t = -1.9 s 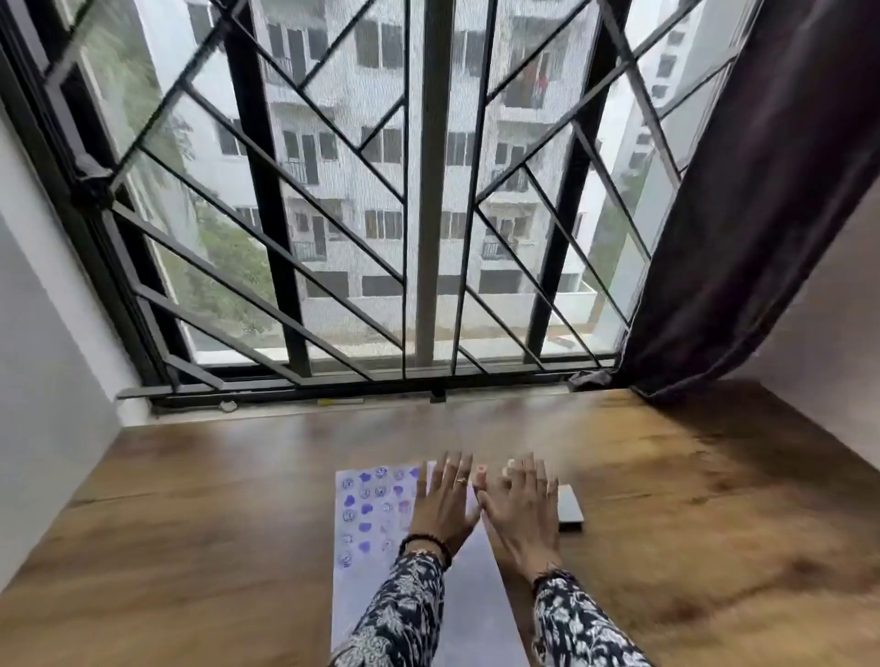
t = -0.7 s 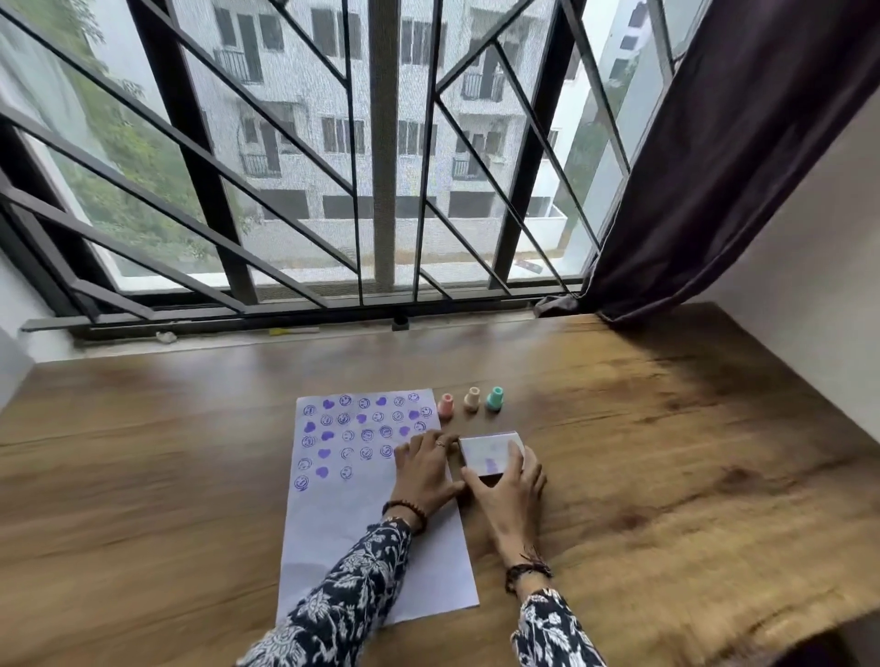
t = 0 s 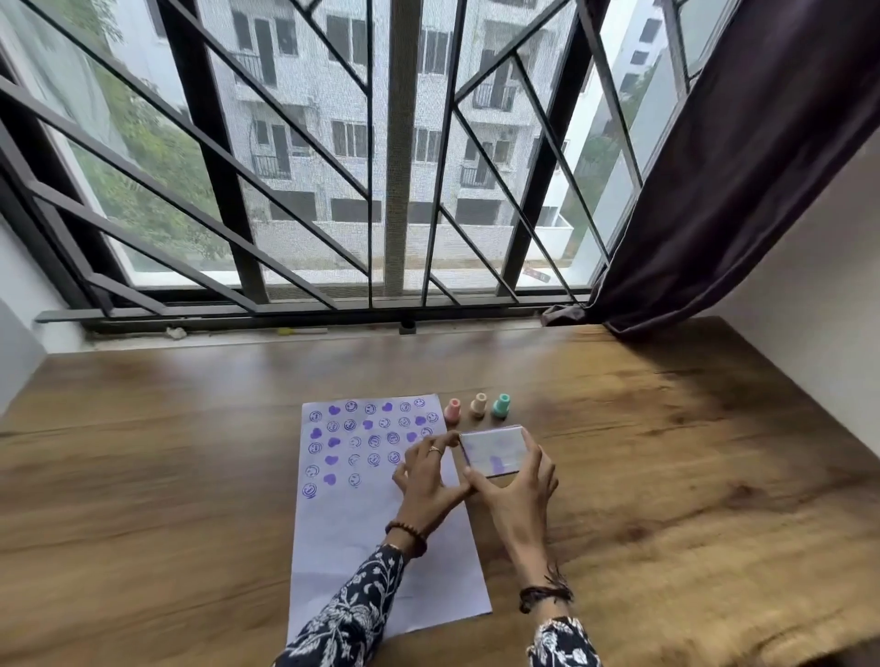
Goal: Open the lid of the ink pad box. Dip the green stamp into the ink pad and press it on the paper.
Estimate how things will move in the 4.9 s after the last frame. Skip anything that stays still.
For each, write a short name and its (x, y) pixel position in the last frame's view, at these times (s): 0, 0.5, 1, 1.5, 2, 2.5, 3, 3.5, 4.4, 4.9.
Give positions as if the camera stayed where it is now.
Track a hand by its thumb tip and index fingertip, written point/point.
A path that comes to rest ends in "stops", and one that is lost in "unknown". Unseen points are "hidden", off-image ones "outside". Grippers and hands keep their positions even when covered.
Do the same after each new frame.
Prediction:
white ink pad lid: (494, 451) (546, 448) (542, 456) (551, 439) stops
green stamp: (502, 404) (502, 404) (502, 404) (502, 404) (502, 404) (513, 402) (509, 417) (504, 426) (465, 460) (455, 457)
green stamp cap: (500, 413) (500, 413) (500, 413) (500, 413) (500, 413) (502, 403) (494, 416) (474, 415) (446, 437) (393, 449)
left hand: (477, 473)/(461, 434) (476, 481)/(448, 439) (475, 490)/(451, 445) (477, 488)/(451, 443) (478, 445)/(477, 435) (484, 416)/(481, 399) (495, 433)/(493, 405) (479, 432)/(474, 408) (448, 441)/(449, 434) (397, 453)/(395, 441)
right hand: (465, 470)/(521, 428) (574, 450)/(545, 442) (575, 450)/(569, 451) (584, 447)/(582, 443) (517, 406)/(523, 396) (522, 403)/(519, 392) (522, 424)/(514, 407) (513, 423)/(499, 424) (475, 450)/(469, 443) (459, 458)/(466, 455)

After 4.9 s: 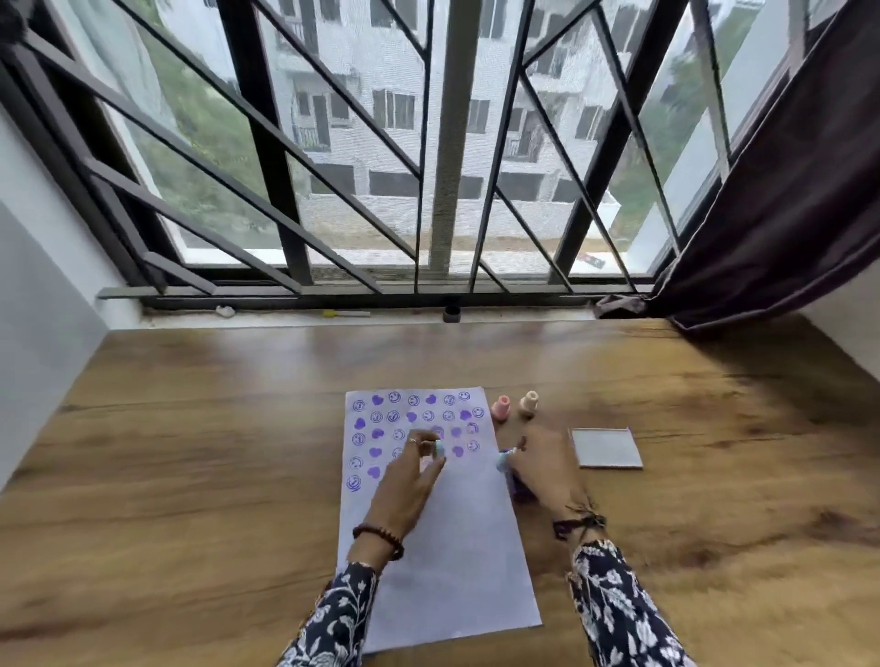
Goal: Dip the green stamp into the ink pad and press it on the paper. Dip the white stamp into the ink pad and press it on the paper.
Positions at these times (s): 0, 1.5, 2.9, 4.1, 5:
green stamp: (503, 461) (440, 459) (555, 400) hidden hidden
white stamp: (528, 403) (528, 403) (528, 403) (554, 386) (524, 403)
green stamp cap: (439, 448) (369, 458) (549, 405) hidden hidden
white stamp cap with orange inside: (527, 410) (527, 410) (527, 410) (539, 388) (508, 403)
left hand: (443, 453)/(441, 440) (374, 463)/(371, 453) (485, 436)/(474, 405) (545, 403)/(539, 384) (500, 404)/(513, 399)
right hand: (508, 462)/(515, 459) (435, 459)/(439, 454) (562, 397)/(557, 386) (551, 387)/(548, 378) (527, 398)/(524, 395)

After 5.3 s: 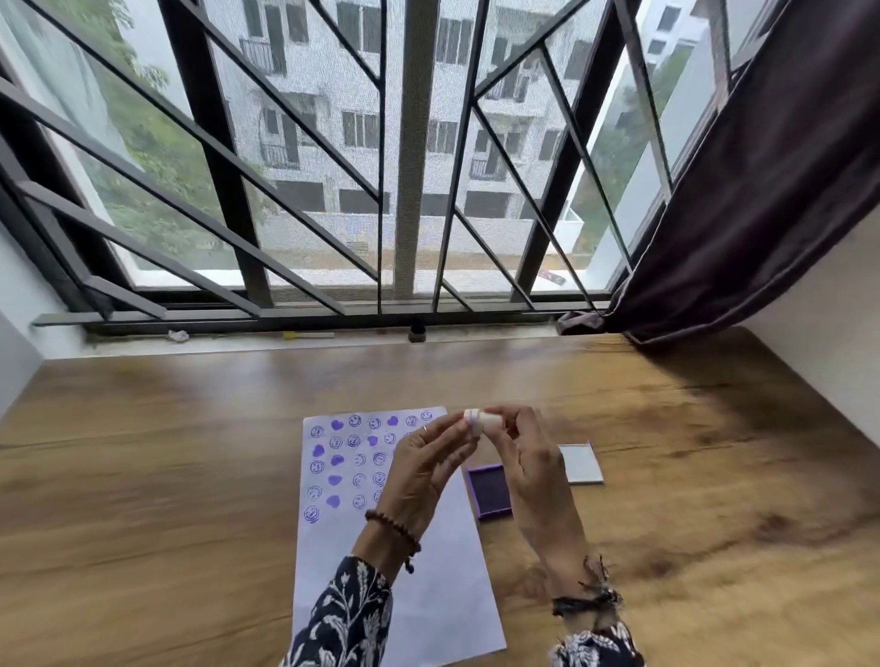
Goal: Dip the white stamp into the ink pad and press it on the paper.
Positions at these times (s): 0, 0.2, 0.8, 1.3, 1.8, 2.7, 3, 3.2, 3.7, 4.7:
white stamp: (485, 421) (487, 419) (508, 471) (493, 488) (492, 487) (401, 493) (399, 491) (403, 488) (415, 479) (488, 451)
white stamp cap with orange inside: (470, 419) (472, 417) (455, 477) (467, 498) (464, 496) (335, 497) (334, 497) (329, 496) (341, 491) (475, 452)
left hand: (466, 429)/(478, 415) (467, 426)/(478, 410) (466, 479)/(454, 437) (483, 505)/(454, 433) (476, 500)/(473, 441) (341, 506)/(322, 459) (344, 504)/(324, 457) (343, 499)/(327, 456) (341, 501)/(323, 458) (475, 474)/(470, 434)
right hand: (483, 420)/(481, 416) (485, 416)/(483, 419) (509, 466)/(510, 471) (492, 482)/(494, 491) (497, 473)/(491, 472) (401, 485)/(408, 489) (405, 480)/(404, 477) (405, 485)/(398, 482) (405, 481)/(411, 475) (482, 448)/(485, 441)

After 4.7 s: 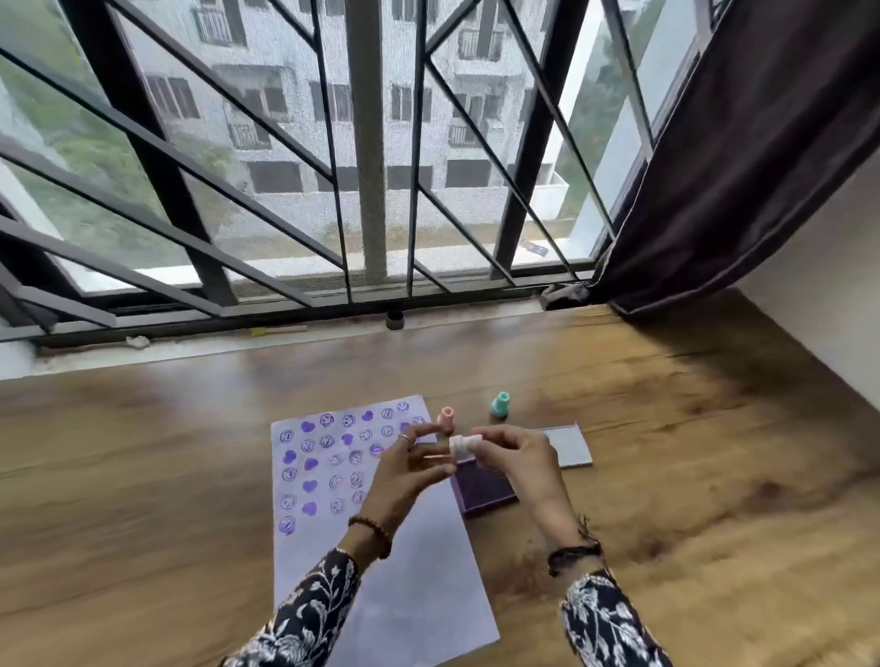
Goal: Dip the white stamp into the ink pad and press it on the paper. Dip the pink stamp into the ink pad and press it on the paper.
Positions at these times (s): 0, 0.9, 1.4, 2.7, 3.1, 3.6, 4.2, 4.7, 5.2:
white stamp: (467, 446) (476, 421) (479, 410) stops
pink stamp: (445, 418) (452, 418) (463, 436) (480, 481) (480, 477) (413, 485) (417, 482) (420, 480) (433, 478)
white stamp cap with orange inside: (455, 447) hidden hidden (477, 418) stops
pink stamp cap: (444, 426) (447, 419) (450, 434) (446, 459) (440, 450) (360, 478) (358, 480) (367, 477) (414, 476)
left hand: (456, 470)/(449, 429) (450, 429)/(441, 414) (452, 441)/(459, 422) (449, 459)/(449, 460) (443, 450)/(443, 451) (361, 481)/(361, 480) (358, 481)/(362, 482) (373, 482)/(371, 477) (420, 485)/(419, 481)
right hand: (461, 444)/(463, 437) (446, 417)/(446, 399) (457, 434)/(452, 422) (477, 482)/(479, 488) (486, 452)/(485, 444) (408, 479)/(410, 478) (410, 467)/(403, 469) (416, 483)/(412, 472) (428, 496)/(427, 473)

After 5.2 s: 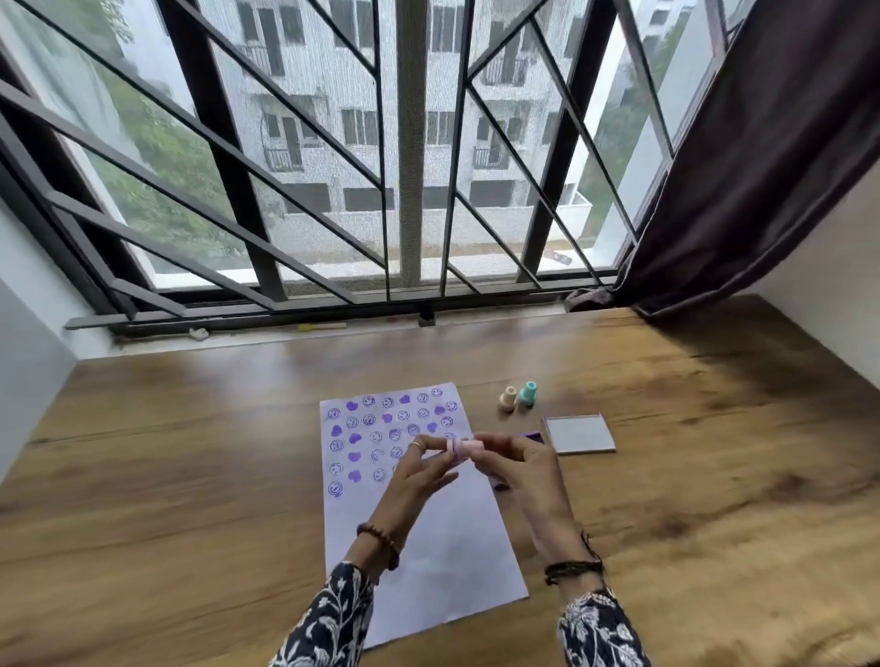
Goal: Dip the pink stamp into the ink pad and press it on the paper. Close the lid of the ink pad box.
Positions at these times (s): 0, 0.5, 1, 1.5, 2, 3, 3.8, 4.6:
white ink pad lid: (579, 435) (579, 435) (579, 435) (579, 435) (579, 435) (524, 451) (515, 458) (512, 462)
pink stamp: (469, 447) (472, 434) (477, 415) (477, 403) stops
pink stamp cap: (451, 447) (459, 434) (471, 418) (474, 409) stops
left hand: (457, 451)/(456, 449) (460, 437)/(456, 433) (469, 423)/(468, 410) (473, 425)/(464, 396) (506, 489)/(476, 427) (501, 486)/(471, 434) (491, 487)/(473, 438) (492, 487)/(473, 440)
right hand: (469, 450)/(466, 437) (465, 427)/(469, 420) (473, 409)/(475, 402) (479, 396)/(478, 386) (598, 453)/(616, 441) (522, 477)/(517, 480) (494, 474)/(528, 449) (488, 470)/(526, 449)

